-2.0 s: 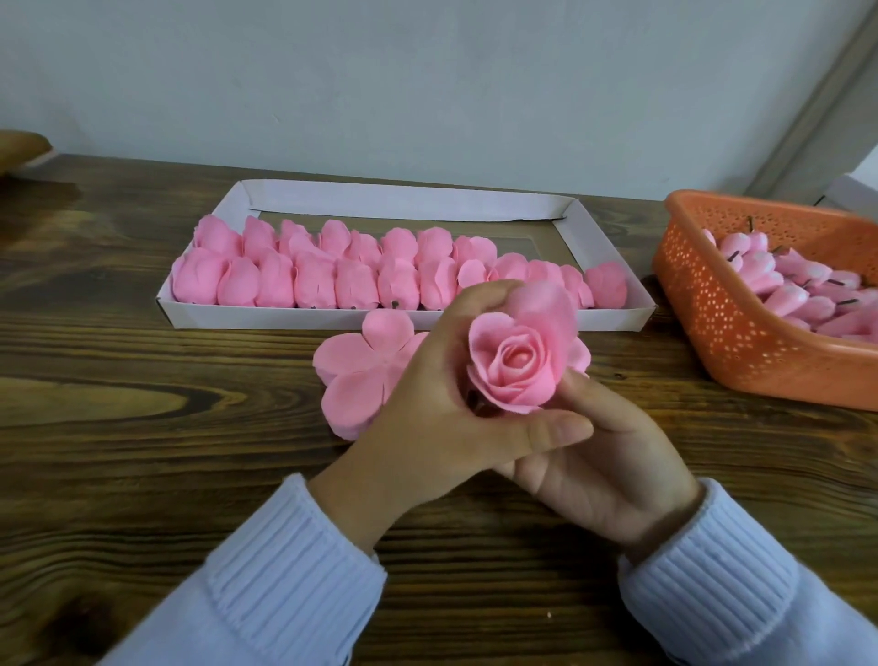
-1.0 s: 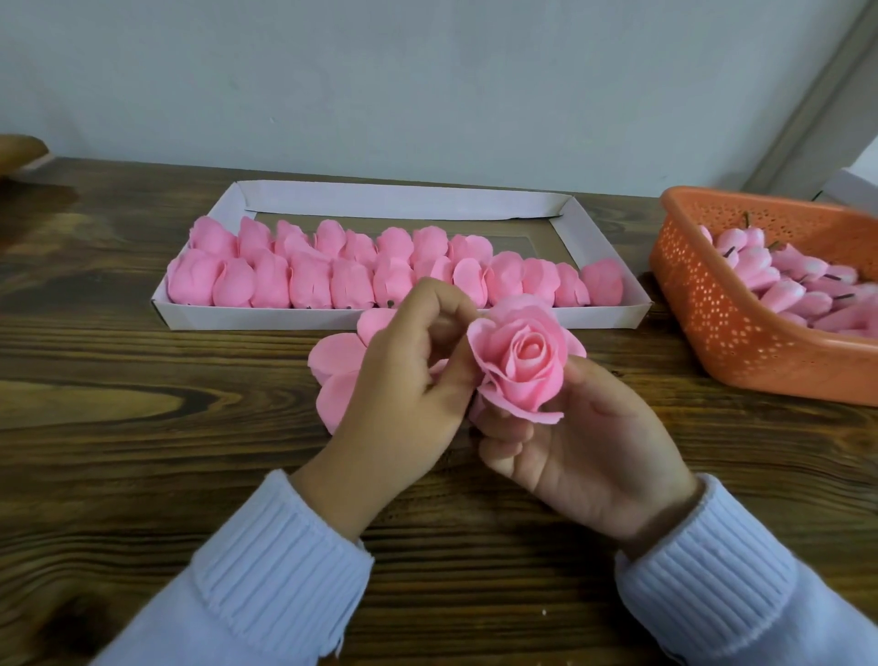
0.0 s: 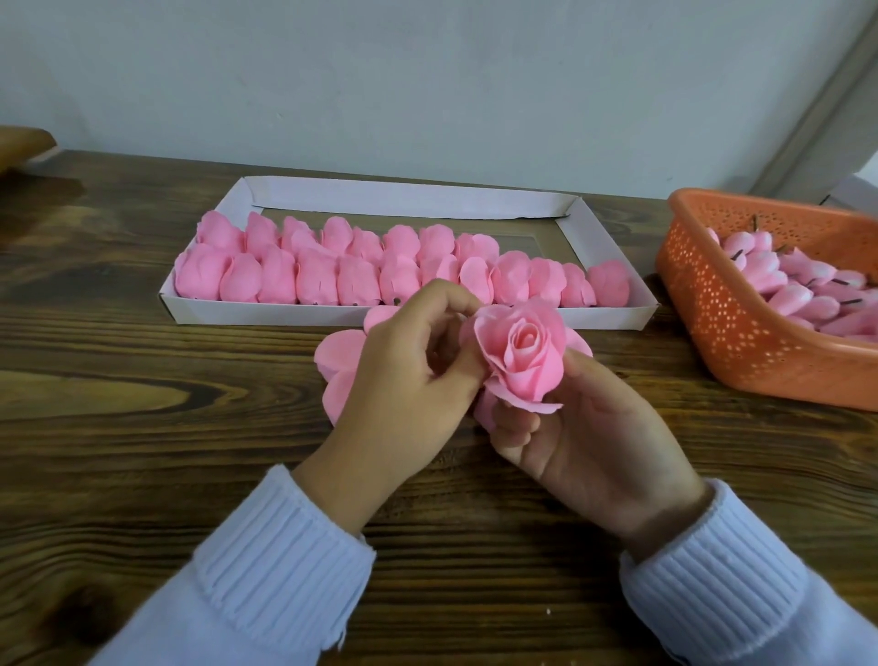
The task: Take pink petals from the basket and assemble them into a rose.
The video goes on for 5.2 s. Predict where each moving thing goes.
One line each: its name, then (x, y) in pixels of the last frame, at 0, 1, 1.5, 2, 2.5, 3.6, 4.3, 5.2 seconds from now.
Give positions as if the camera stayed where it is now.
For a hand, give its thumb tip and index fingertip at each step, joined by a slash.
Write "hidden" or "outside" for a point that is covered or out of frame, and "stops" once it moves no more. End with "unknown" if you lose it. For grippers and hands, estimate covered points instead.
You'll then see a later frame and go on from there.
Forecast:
pink assembled rose: (521, 352) (529, 403) (497, 370) (510, 381) (508, 386) (515, 394) (523, 383) (499, 364)
left hand: (494, 335)/(490, 326) (581, 464)/(647, 375) (574, 413)/(543, 364) (580, 435)/(575, 341) (574, 446)/(587, 338) (584, 424)/(570, 332) (578, 436)/(574, 336) (526, 380)/(577, 367)
right hand: (530, 339)/(488, 345) (524, 366)/(483, 357) (539, 393)/(455, 354) (507, 383)/(450, 353) (496, 386)/(466, 351) (534, 379)/(527, 351) (538, 364)/(535, 355) (542, 384)/(530, 365)

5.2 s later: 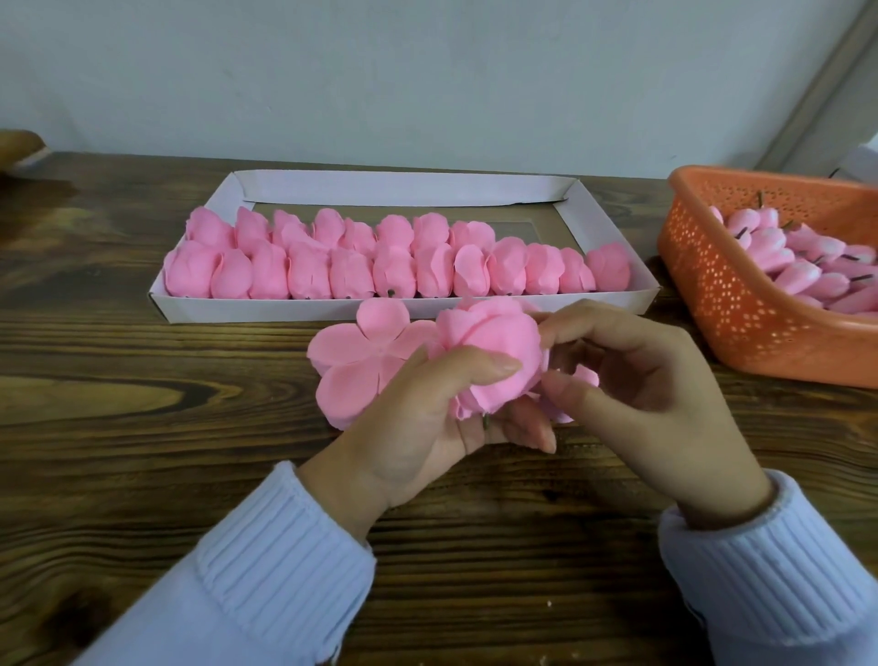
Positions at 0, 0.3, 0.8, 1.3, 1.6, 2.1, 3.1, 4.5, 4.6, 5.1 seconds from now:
pink assembled rose: (491, 353) (494, 354) (492, 348) (483, 363) (452, 339) (489, 346) (450, 337) (490, 352) (485, 350) (458, 334)
left hand: (517, 369)/(572, 354) (538, 379)/(577, 372) (568, 397)/(560, 349) (557, 391)/(551, 321) (532, 339)/(512, 284) (567, 398)/(570, 325) (545, 349)/(517, 344) (564, 397)/(565, 367) (566, 393)/(542, 365) (536, 350)/(516, 336)
right hand: (537, 373)/(523, 353) (530, 362)/(529, 365) (561, 339)/(538, 317) (528, 356)/(507, 318) (489, 391)/(470, 359) (496, 359)/(439, 349) (514, 353)/(480, 342) (554, 368)/(553, 322) (556, 358)/(553, 324) (483, 380)/(482, 423)

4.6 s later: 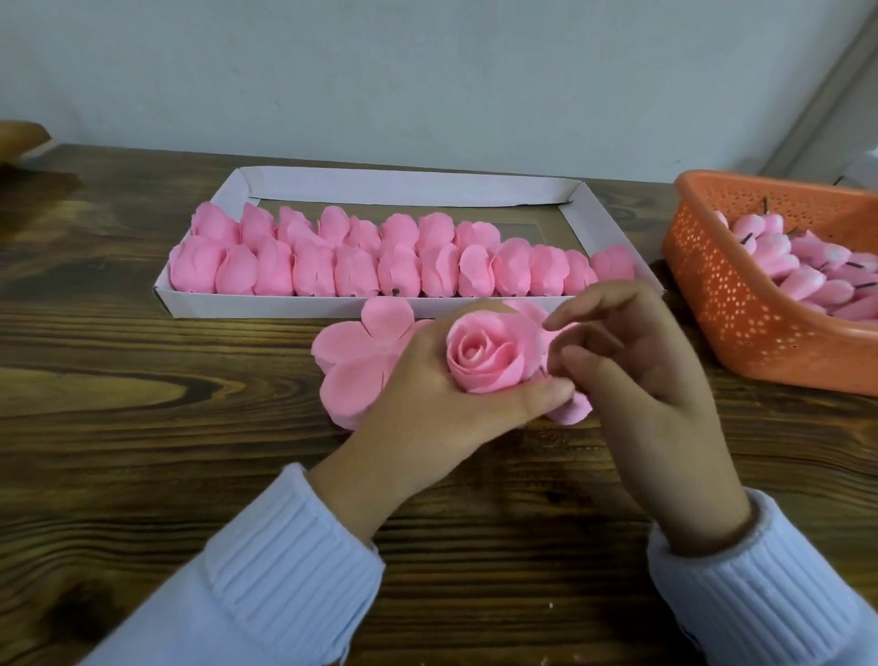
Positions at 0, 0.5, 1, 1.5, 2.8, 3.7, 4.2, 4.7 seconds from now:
pink assembled rose: (492, 350) (448, 337) (463, 357) (462, 351) (462, 377) (450, 366) (438, 365) (427, 362)
left hand: (573, 394)/(550, 366) (545, 351)/(525, 337) (548, 335)/(557, 340) (559, 360)/(559, 360) (580, 376)/(585, 379) (562, 358)/(569, 377) (561, 355)/(559, 389) (549, 353)/(546, 387)
right hand: (563, 360)/(560, 325) (490, 380)/(488, 423) (506, 359)/(458, 358) (511, 373)/(455, 346) (514, 378)/(443, 377) (498, 379)/(452, 398) (507, 392)/(455, 362) (491, 398)/(460, 355)

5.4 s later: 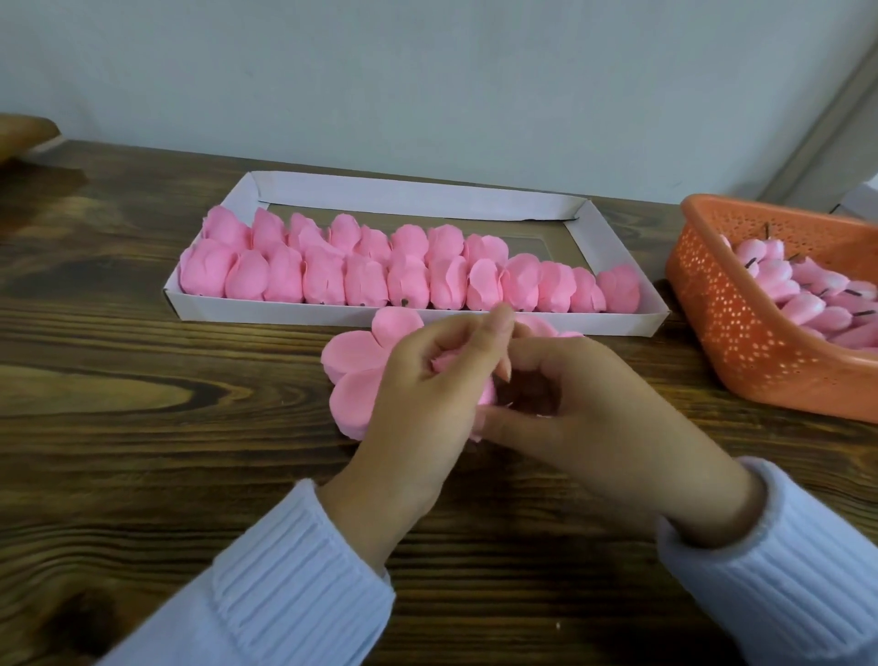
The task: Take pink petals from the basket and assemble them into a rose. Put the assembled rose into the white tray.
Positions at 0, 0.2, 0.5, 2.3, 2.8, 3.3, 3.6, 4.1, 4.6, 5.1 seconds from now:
pink assembled rose: (469, 378) (480, 247) (535, 215) (530, 245) stops
pink bud core with stem: hidden hidden hidden hidden hidden (815, 146) (632, 312) (611, 322) (607, 330) (606, 331)
pink five-lobed petal sheet: (539, 328) (539, 328) (539, 328) (539, 328) (539, 328) (539, 328) (539, 328) (539, 328) (539, 328) (547, 361)
left hand: (516, 312)/(515, 373) (411, 277)/(418, 274) (396, 287)/(408, 275) (434, 302)/(449, 303) (446, 312)/(453, 301) (448, 318)/(452, 299) (458, 322)/(457, 303) (489, 346)/(501, 336) (499, 350)/(499, 330) (494, 344)/(501, 334)
right hand: (459, 422)/(459, 406) (475, 267)/(479, 282) (535, 223)/(542, 184) unknown

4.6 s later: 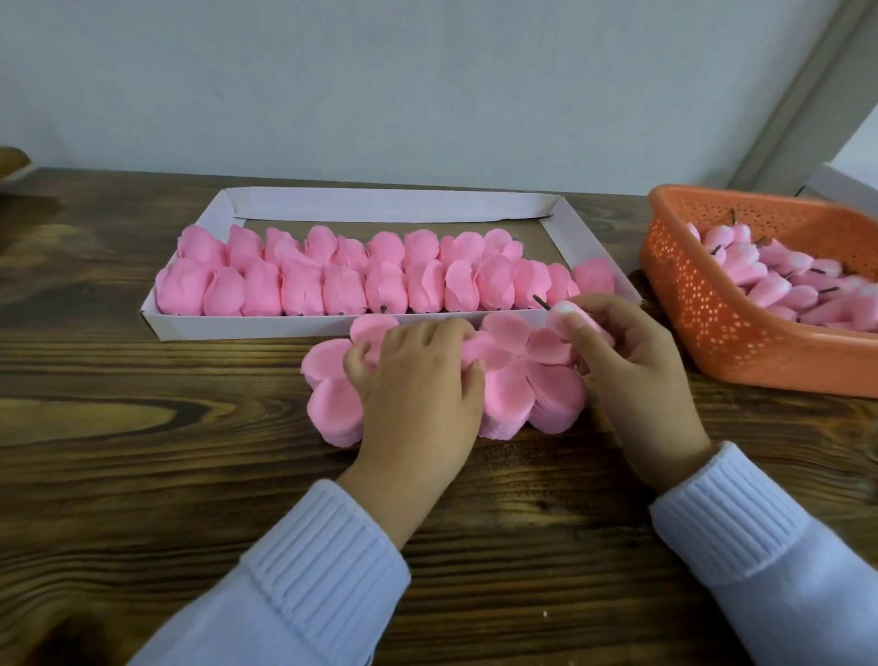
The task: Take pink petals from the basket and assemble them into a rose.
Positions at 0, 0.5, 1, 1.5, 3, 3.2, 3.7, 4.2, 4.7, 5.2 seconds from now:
pink bud core with stem: (579, 323) (578, 324) (585, 330) (560, 351) (441, 334) (447, 339) (499, 373) (500, 382) (504, 372) (499, 356)
pink five-lobed petal sheet: (520, 358) (516, 356) (498, 335) (497, 347) (449, 338) (449, 343) (499, 376) (500, 384) (502, 374) (499, 359)
left hand: (476, 350)/(475, 329) (471, 344)/(477, 333) (470, 317)/(464, 327) (484, 338)/(478, 330) (486, 316)/(466, 268) (492, 332)/(469, 279) (546, 400)/(502, 270) (542, 398)/(524, 276) (556, 392)/(520, 291) (528, 351)/(459, 248)
right hand: (563, 314)/(552, 308) (559, 316)/(551, 309) (561, 325)/(567, 314) (535, 345)/(540, 332) (472, 367)/(450, 348) (532, 317)/(522, 310) (501, 343)/(499, 337) (503, 360)/(503, 355) (526, 326)/(523, 321) (467, 372)/(450, 358)

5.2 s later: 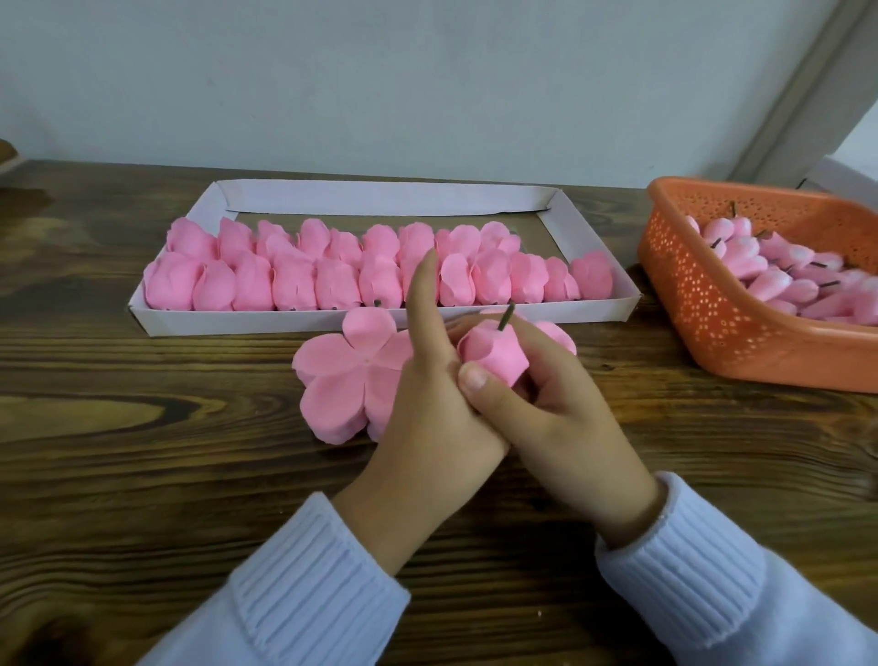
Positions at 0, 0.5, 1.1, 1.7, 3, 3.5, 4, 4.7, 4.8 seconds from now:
pink bud core with stem: (492, 353) (598, 322) (577, 328) (576, 330) (499, 376) (487, 373) (494, 360) (463, 367) (468, 368)
pink five-lobed petal sheet: (492, 356) (597, 324) (577, 331) (576, 333) (501, 381) hidden hidden hidden hidden
pink five-lobed petal sheet: (366, 363) (366, 363) (366, 363) (367, 361) (474, 315) (488, 376) (498, 368) (465, 370) (471, 371)
left hand: (522, 347)/(452, 241) (397, 281)/(349, 223) (317, 339)/(316, 333) (323, 326)/(310, 345) (464, 300)/(451, 294) (446, 286)/(443, 251) (481, 314)/(494, 311) (515, 355)/(500, 342) (524, 367)/(503, 338)
right hand: (459, 369)/(443, 355) (527, 320)/(562, 316) (521, 334)/(525, 320) (521, 336)/(527, 325) (461, 367)/(474, 421) (447, 431)/(488, 423) (439, 413)/(429, 386) (536, 295)/(408, 322) (537, 295)/(410, 323)

